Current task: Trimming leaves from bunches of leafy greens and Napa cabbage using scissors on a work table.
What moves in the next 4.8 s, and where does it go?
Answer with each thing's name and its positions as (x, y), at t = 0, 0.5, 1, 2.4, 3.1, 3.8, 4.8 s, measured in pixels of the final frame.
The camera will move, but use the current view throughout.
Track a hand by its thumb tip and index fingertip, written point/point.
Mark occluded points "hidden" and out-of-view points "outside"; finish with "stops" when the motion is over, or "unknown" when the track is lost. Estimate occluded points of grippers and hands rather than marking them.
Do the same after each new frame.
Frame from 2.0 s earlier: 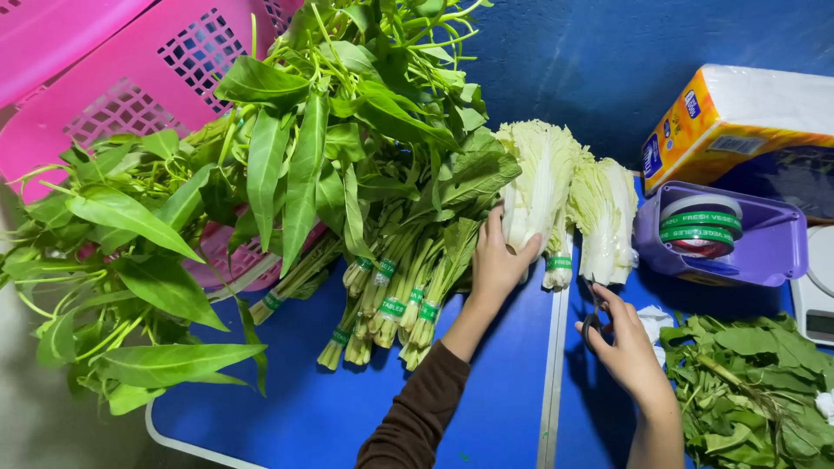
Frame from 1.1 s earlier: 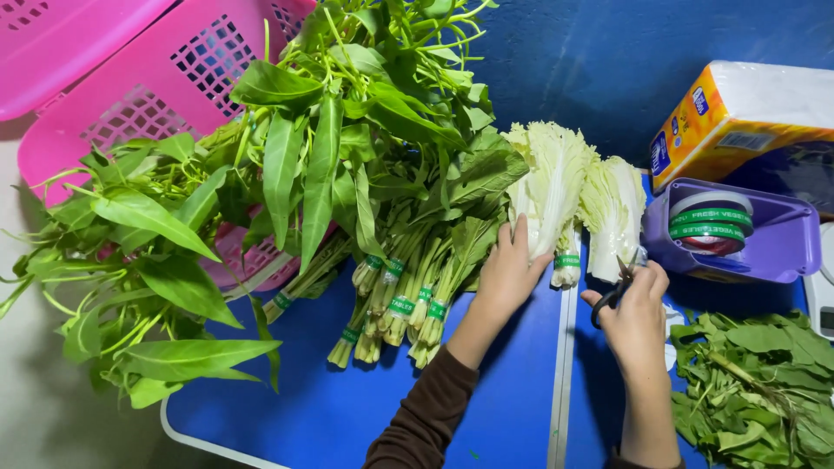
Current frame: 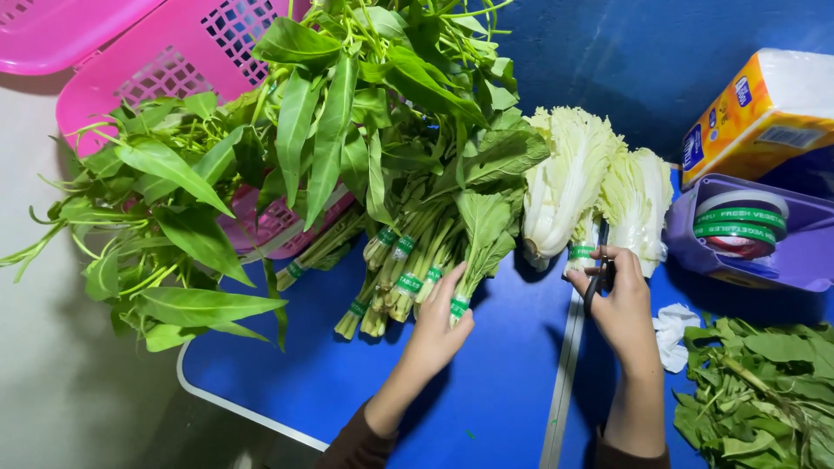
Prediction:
black-handled scissors: (599, 274) (642, 284) (692, 295) (638, 292) (666, 291) (613, 275) (602, 275)
taped bunch of leafy greens: (478, 254) (600, 310) (611, 261) (593, 208) (567, 300) (543, 290) (531, 275)
left hand: (466, 316)/(467, 262) (515, 419)/(514, 364) (572, 327)/(576, 299) (566, 280)/(547, 244) (543, 347)/(542, 317) (512, 329)/(512, 314) (537, 225)/(535, 213)
right hand: (571, 271)/(596, 260) (646, 301)/(657, 261) (656, 297)/(690, 271) (605, 292)/(633, 261) (635, 282)/(666, 257) (599, 284)/(657, 237) (589, 285)/(609, 255)

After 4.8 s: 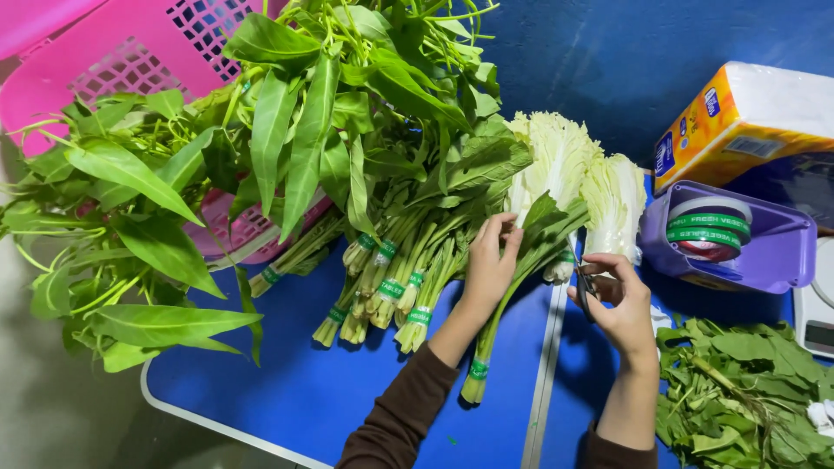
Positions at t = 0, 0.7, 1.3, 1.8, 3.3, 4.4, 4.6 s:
black-handled scissors: (581, 280) (573, 283) (574, 276) (559, 288) (573, 277) (587, 291) (584, 291)
left hand: (518, 230)/(515, 218) (536, 252)/(521, 241) (533, 251)/(518, 232) (518, 230)/(498, 226) (528, 252)/(522, 237) (540, 256)/(539, 245) (539, 252)/(529, 252)
right hand: (569, 289)/(587, 260) (561, 287)/(578, 254) (562, 288)/(582, 244) (543, 299)/(565, 240) (564, 285)/(579, 244) (585, 298)/(575, 272) (582, 299)/(574, 273)

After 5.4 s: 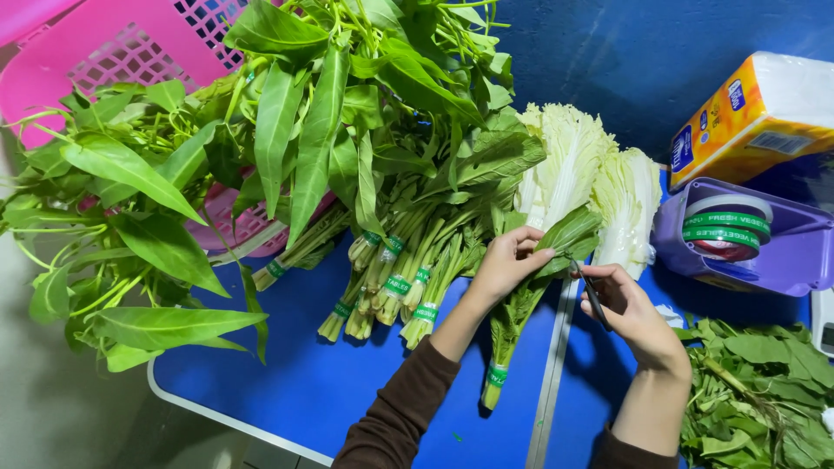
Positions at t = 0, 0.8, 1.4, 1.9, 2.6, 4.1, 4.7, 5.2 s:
black-handled scissors: (590, 294) (581, 290) (580, 292) (578, 286) (569, 280) (608, 285) (586, 275) (594, 284)
left hand: (551, 251)/(546, 246) (548, 252)/(545, 229) (551, 259)/(552, 228) (549, 251)/(552, 222) (542, 253)/(549, 224) (556, 262)/(560, 234) (526, 230)/(522, 215) (518, 257)/(493, 249)
right hand: (581, 302)/(578, 271) (573, 304)/(573, 270) (573, 304)/(575, 274) (565, 301)/(567, 269) (558, 293)/(561, 266) (599, 295)/(594, 261) (581, 279)/(575, 256) (605, 304)/(573, 270)

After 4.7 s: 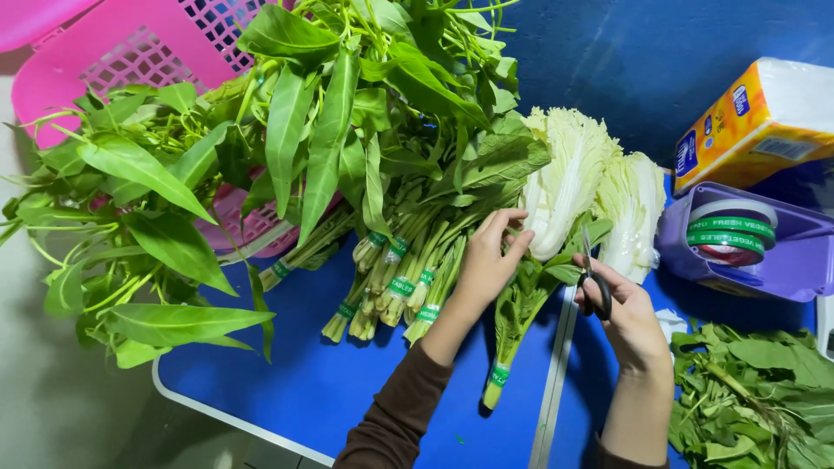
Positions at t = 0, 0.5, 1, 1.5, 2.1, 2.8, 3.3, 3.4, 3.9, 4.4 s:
black-handled scissors: (590, 278) (598, 287) (624, 300) (634, 291) (594, 257) (583, 260) (579, 257) (579, 256) (584, 272) (582, 266)
taped bunch of leafy greens: (525, 296) (524, 292) (540, 284) (550, 269) (545, 244) (553, 240) stops
left hand: (530, 232)/(526, 217) (522, 259)/(497, 251) (531, 259)/(540, 254) (537, 257)/(534, 251) (530, 219)/(531, 212) (549, 219)/(547, 212) (547, 222)/(543, 221) (547, 219)/(545, 216) (548, 218)/(543, 218) (548, 216)/(544, 200)
right hand: (585, 281)/(579, 259) (609, 307)/(577, 273) (653, 332)/(609, 285) (667, 318)/(622, 263) (586, 260)/(616, 223) (568, 275)/(591, 239) (562, 269)/(581, 234) (563, 269)/(581, 237) (582, 289)/(588, 257) (564, 284)/(583, 247)

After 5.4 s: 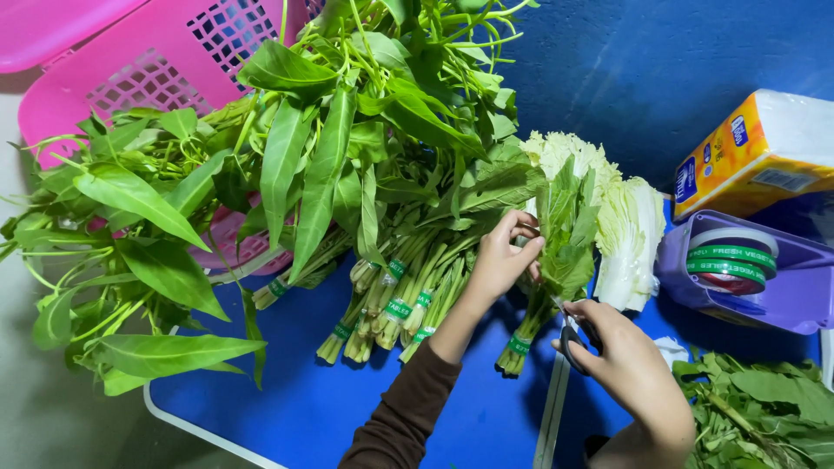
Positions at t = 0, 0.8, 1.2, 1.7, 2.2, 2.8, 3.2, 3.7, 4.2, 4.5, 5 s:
black-handled scissors: (571, 332) (559, 307) (559, 311) (559, 307) (558, 299) (569, 296) (589, 299) (755, 366) (565, 299) (597, 319) (595, 324)
broad green leaf with stalk: hidden hidden hidden hidden hidden (577, 237) (585, 242) (668, 318) (769, 411) stops
left hand: (541, 241)/(535, 232) (540, 242)/(537, 247) (540, 244)/(539, 243) (543, 244)/(538, 243) (540, 242)/(535, 244) (552, 258)/(554, 254) (555, 261)/(565, 232) (546, 259)/(554, 260) (537, 271)/(557, 253) (564, 261)/(553, 241) (554, 260)/(552, 257)
right hand: (565, 345)/(564, 311) (555, 326)/(564, 292) (557, 328)/(557, 292) (555, 323)/(557, 293) (552, 323)/(555, 295) (551, 313)/(565, 251) (569, 308)/(594, 252) (703, 364)/(786, 332) (550, 317)/(556, 282) (580, 339)/(578, 294) (579, 347)/(576, 307)

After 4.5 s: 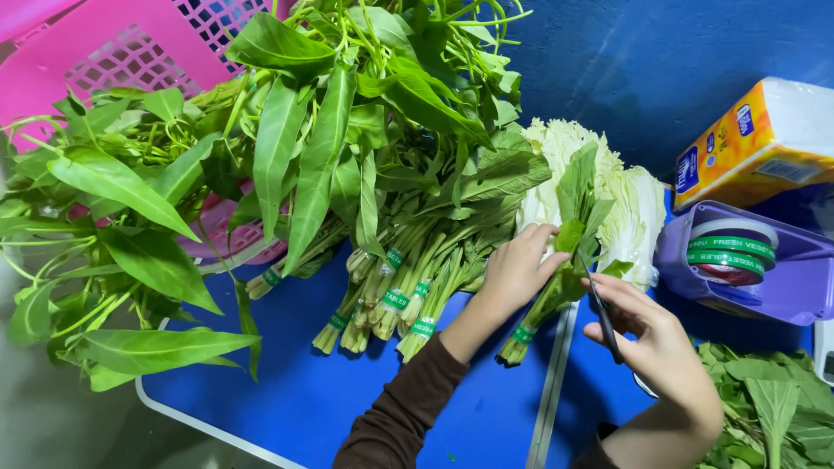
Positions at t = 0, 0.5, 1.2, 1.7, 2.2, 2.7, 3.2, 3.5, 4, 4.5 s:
black-handled scissors: (601, 313) (599, 318) (603, 299) (578, 293) (593, 304) (603, 274) (607, 281) (591, 317) (569, 319) (568, 314)
left hand: (567, 253)/(556, 232) (557, 252)/(554, 249) (536, 256)/(532, 255) (527, 252)/(528, 250) (539, 256)/(566, 229) (568, 260)/(563, 241) (555, 288)/(553, 270) (529, 252)/(528, 234) (528, 254)/(536, 243) (521, 253)/(535, 231)
right hand: (583, 333)/(582, 287) (582, 341)/(580, 301) (580, 315)/(594, 274) (555, 303)/(573, 287) (567, 311)/(586, 282) (578, 278)/(596, 257) (586, 285)/(592, 261) (570, 341)/(587, 294) (559, 347)/(564, 301) (555, 344)/(560, 297)

